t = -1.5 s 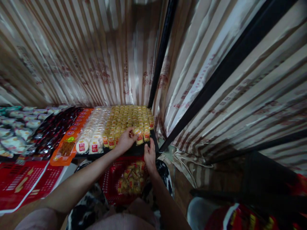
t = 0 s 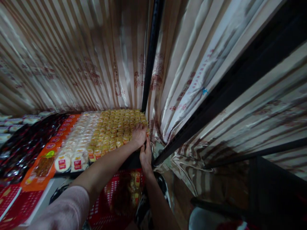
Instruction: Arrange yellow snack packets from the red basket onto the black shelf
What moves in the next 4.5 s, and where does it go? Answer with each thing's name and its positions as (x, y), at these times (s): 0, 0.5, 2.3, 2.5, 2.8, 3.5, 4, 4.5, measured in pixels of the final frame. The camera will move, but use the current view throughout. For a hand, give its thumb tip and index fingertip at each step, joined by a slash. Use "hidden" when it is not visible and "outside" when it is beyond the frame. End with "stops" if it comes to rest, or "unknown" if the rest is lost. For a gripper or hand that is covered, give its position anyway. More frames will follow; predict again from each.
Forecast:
yellow snack packet: hidden hidden hidden (118, 183) (117, 180) (125, 173) (144, 138) (149, 137)

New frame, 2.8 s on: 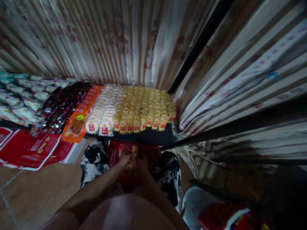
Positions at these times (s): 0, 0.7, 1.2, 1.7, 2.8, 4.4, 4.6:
yellow snack packet: (135, 151) (147, 146) (172, 121) (175, 120) (173, 121) (171, 121) (171, 121)
left hand: (133, 154)/(132, 150) (146, 145)/(146, 139) (173, 121)/(175, 114) (176, 122)/(177, 118) (174, 123)/(179, 117) unknown
right hand: (136, 155)/(136, 151) (152, 152)/(152, 145) (172, 142)/(178, 133) (172, 135)/(175, 127) (168, 131)/(171, 124) unknown

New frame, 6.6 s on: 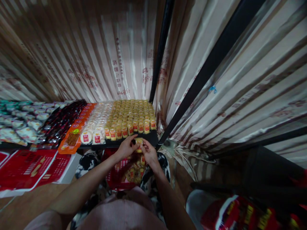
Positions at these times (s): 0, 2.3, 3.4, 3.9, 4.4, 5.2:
yellow snack packet: (140, 142) (154, 126) stops
yellow snack packet: hidden hidden (126, 167) (125, 167) (124, 166) (128, 160)
left hand: (137, 145)/(137, 137) (146, 142)/(149, 140) unknown
right hand: (141, 145)/(141, 139) (146, 146)/(146, 139) (123, 160)/(123, 159) unknown

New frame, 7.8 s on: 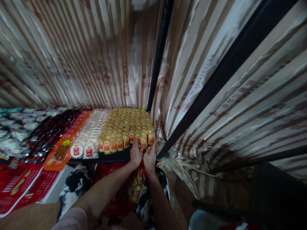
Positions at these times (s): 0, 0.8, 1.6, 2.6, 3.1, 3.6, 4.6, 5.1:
yellow snack packet: hidden hidden hidden hidden hidden (124, 185) (128, 163) (134, 144)
left hand: (142, 148)/(141, 143) (142, 147)/(142, 145) (141, 148)/(140, 144) (121, 178)/(120, 178) unknown

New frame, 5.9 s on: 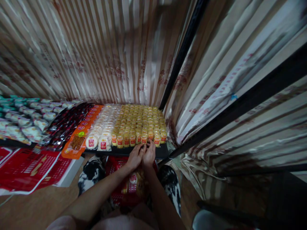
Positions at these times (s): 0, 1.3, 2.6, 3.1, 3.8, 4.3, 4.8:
yellow snack packet: hidden hidden hidden hidden (132, 172) (138, 167) (149, 144)

